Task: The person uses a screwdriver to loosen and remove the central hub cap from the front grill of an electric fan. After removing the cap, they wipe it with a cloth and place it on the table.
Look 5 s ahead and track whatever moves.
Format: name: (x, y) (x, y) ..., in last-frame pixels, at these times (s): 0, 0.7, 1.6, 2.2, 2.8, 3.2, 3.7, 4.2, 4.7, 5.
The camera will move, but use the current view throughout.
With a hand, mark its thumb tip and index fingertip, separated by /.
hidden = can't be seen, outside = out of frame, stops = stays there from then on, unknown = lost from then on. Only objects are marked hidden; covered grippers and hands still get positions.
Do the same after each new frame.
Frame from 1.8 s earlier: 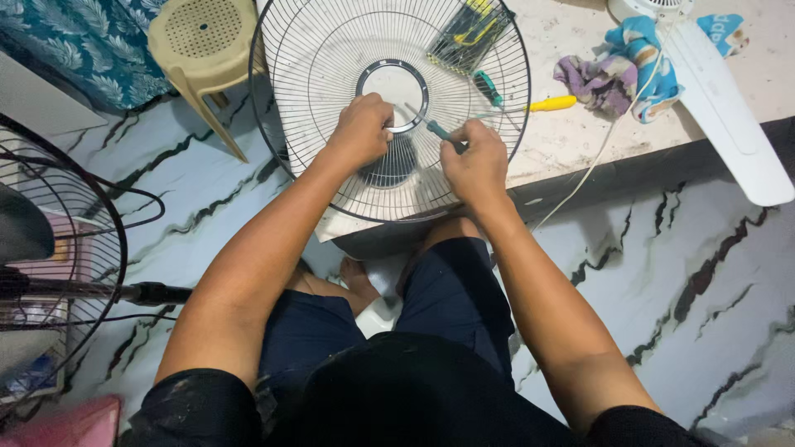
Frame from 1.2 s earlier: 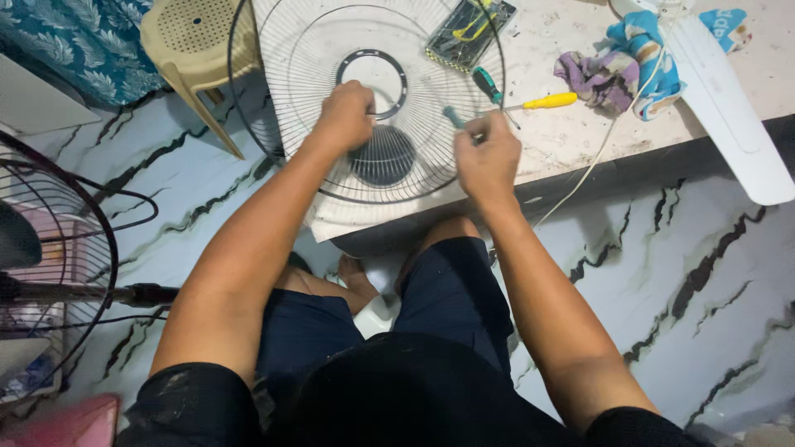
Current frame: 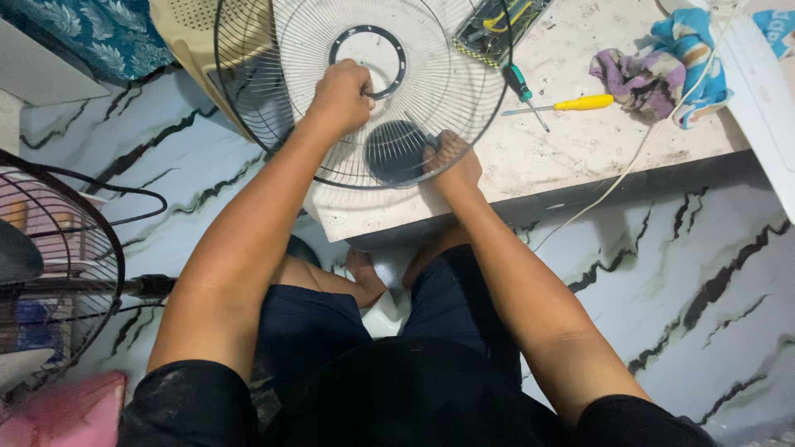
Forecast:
round wire fan grill: (365, 58) (390, 80) (397, 110) (403, 125) (401, 127) (405, 123) (407, 118) (406, 147) stops
dark green screwdriver: (429, 138) (430, 141) (460, 163) (530, 134) (506, 128) (435, 133) (426, 140) (422, 172) (422, 175) (440, 145)
left hand: (370, 102)/(366, 95) (389, 126)/(385, 119) (395, 155)/(390, 146) (399, 166)/(395, 157) (428, 167)/(427, 151) (393, 167)/(399, 152) (398, 160)/(400, 154) (396, 190)/(399, 185) (398, 193)/(400, 185) (377, 165)/(382, 153)
right hand: (431, 151)/(441, 148) (430, 151)/(435, 153) (459, 172)/(472, 162) (530, 141)/(524, 137) (500, 134)/(508, 124) (435, 148)/(441, 131) (429, 155)/(430, 138) (427, 186)/(427, 165) (425, 189)/(429, 170) (438, 160)/(443, 152)

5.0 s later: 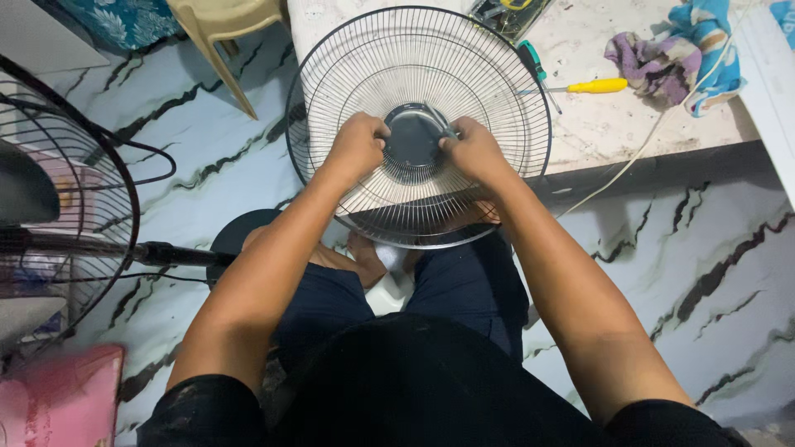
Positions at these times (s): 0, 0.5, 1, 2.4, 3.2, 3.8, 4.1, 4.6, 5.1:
round wire fan grill: (417, 130) (416, 129) (417, 125) (386, 54) (386, 19) (386, 2) stops
dark green screwdriver: (446, 127) (441, 136) (442, 134) (533, 89) (441, 42) stops
dark round hub cap: (414, 144) (414, 144) (414, 144) (414, 144) (414, 144) (414, 144) (423, 131) (412, 139) (425, 134)
left hand: (383, 145)/(387, 133) (381, 153)/(386, 134) (409, 170)/(411, 158) (390, 93)/(390, 83) (386, 61)/(390, 52) (410, 93)/(411, 79) (415, 142)/(406, 117) (407, 169)/(383, 108) (388, 120)/(392, 102)
right hand: (443, 141)/(448, 135) (439, 149)/(445, 138) (439, 149)/(443, 137) (528, 98)/(536, 85) (444, 54)/(448, 51) (453, 67)/(455, 58) (444, 107)/(446, 103) (421, 144)/(436, 120) (454, 119)/(452, 110)

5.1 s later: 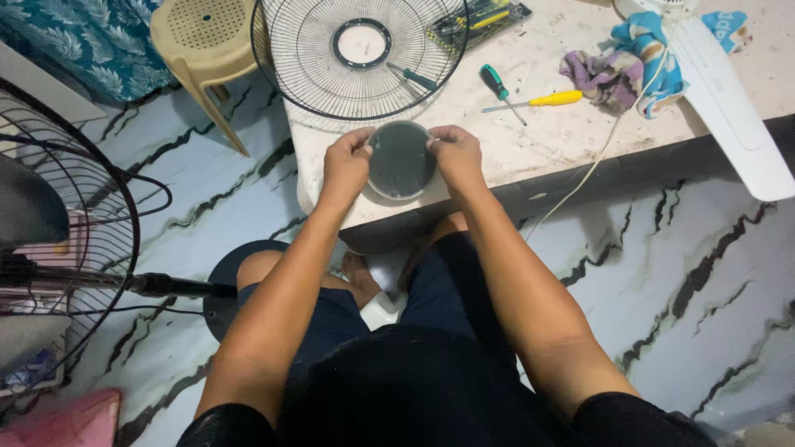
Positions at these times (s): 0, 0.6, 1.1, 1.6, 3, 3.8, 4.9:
dark round hub cap: (400, 160) (423, 164) (432, 164) (469, 160) (567, 99) (407, 132) (331, 200)
purple and white cloth: (601, 78) (601, 78) (601, 78) (601, 78) (612, 83) (459, 140) (355, 186)
left hand: (369, 149)/(372, 133) (392, 148)/(393, 130) (410, 160)/(408, 135) (443, 152)/(441, 136) (543, 103)/(527, 80) (398, 157)/(417, 144) (310, 171)/(357, 153)
right hand: (430, 144)/(428, 136) (452, 141)/(450, 135) (462, 139)/(459, 136) (493, 136)/(492, 132) (627, 91)/(633, 94) (420, 186)/(423, 181) (350, 194)/(342, 154)

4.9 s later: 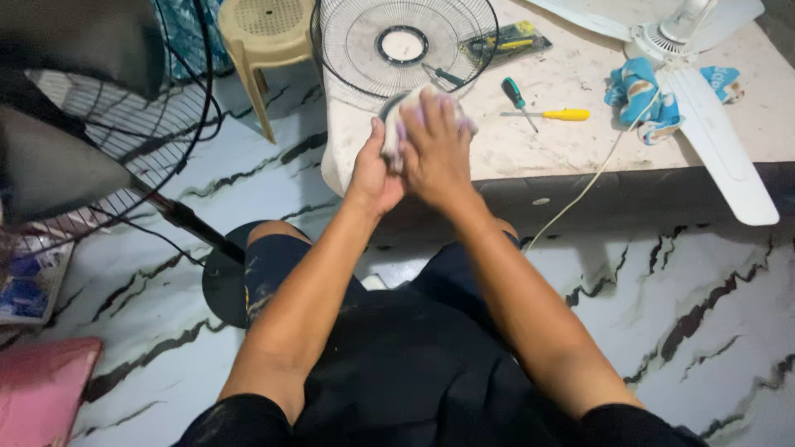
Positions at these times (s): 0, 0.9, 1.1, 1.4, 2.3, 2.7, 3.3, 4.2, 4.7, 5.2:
dark round hub cap: (400, 124) (410, 131) (397, 119) (411, 149) (409, 152) (410, 134) (409, 154) (413, 150) (427, 191) (413, 148)
purple and white cloth: (420, 122) (424, 122) (415, 116) (415, 117) (432, 132) (441, 130) (441, 149) (440, 154) (439, 156) (448, 145)
left hand: (375, 118)/(416, 114) (387, 128)/(417, 119) (369, 121)/(411, 120) (378, 122)/(414, 118) (399, 153)/(405, 135) (397, 134)/(402, 120) (395, 139)/(399, 120) (404, 153)/(404, 119) (414, 182)/(428, 152) (403, 133)/(404, 115)
right hand: (403, 146)/(405, 109) (404, 134)/(408, 102) (395, 159)/(396, 139) (417, 120)/(421, 99) (439, 122)/(436, 110) (452, 120)/(451, 114) (443, 139)/(436, 125) (443, 126)/(439, 127) (433, 146)/(433, 142) (450, 130)/(450, 125)

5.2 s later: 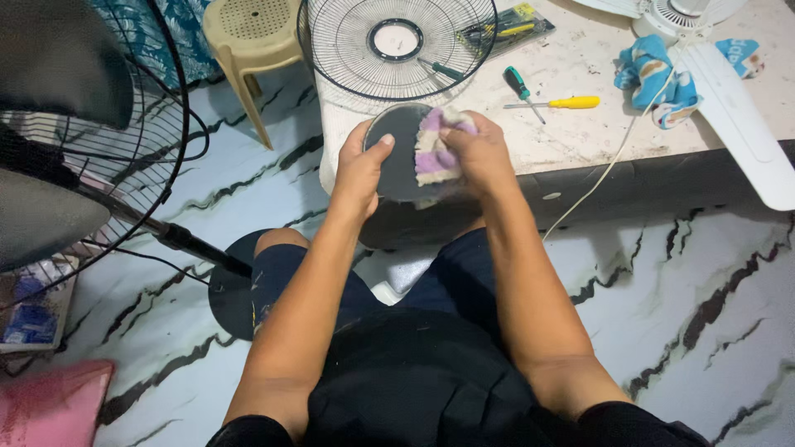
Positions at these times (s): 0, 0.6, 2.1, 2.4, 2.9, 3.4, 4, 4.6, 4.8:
dark round hub cap: (405, 151) (409, 177) (410, 170) (404, 145) (411, 175) (413, 175) (408, 148) (395, 140) (396, 147)
purple and white cloth: (441, 148) (441, 161) (435, 153) (440, 150) (443, 175) (439, 162) (444, 135) (418, 146) (409, 134)
left hand: (392, 138)/(392, 118) (400, 153)/(403, 134) (407, 147)/(407, 126) (393, 139)/(389, 116) (402, 164)/(406, 140) (393, 139)/(407, 136) (372, 124)/(397, 112) (356, 118)/(394, 116) (362, 118)/(397, 110)
right hand: (443, 129)/(442, 124) (441, 131)/(432, 133) (439, 130)/(433, 129) (448, 121)/(443, 117) (436, 148)/(431, 139) (436, 138)/(434, 136) (456, 115)/(462, 110) (399, 178)/(393, 168) (413, 144)/(409, 134)

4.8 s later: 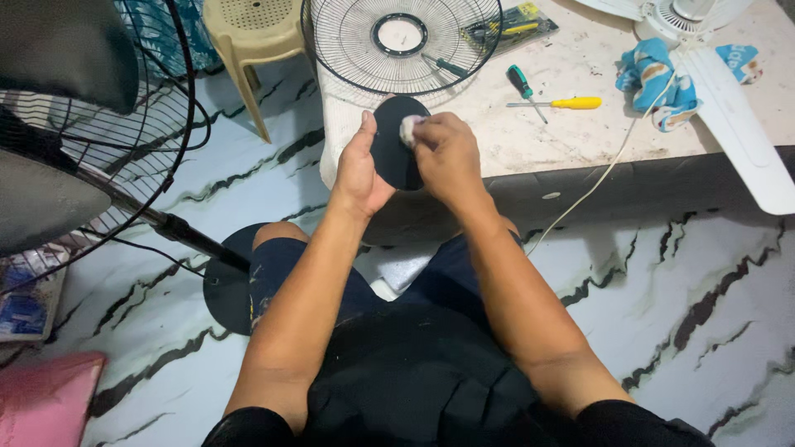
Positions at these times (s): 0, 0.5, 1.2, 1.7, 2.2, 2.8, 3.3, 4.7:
dark round hub cap: (400, 143) (402, 142) (407, 150) (388, 127) (393, 133) (398, 135) (403, 138) (404, 139)
purple and white cloth: (414, 130) (398, 134) (415, 109) (418, 137) (432, 120) (422, 167) (426, 199) (430, 112)
left hand: (366, 112)/(402, 105) (369, 111)/(407, 111) (375, 119)/(416, 114) (337, 106)/(369, 83) (343, 110)/(383, 95) (348, 112)/(383, 99) (357, 117)/(362, 112) (376, 120)/(412, 112)
right hand: (417, 141)/(414, 130) (405, 142)/(401, 134) (413, 118)/(413, 107) (420, 148)/(417, 139) (432, 131)/(430, 123) (418, 161)/(413, 152) (439, 127)/(438, 127) (424, 122)/(428, 98)

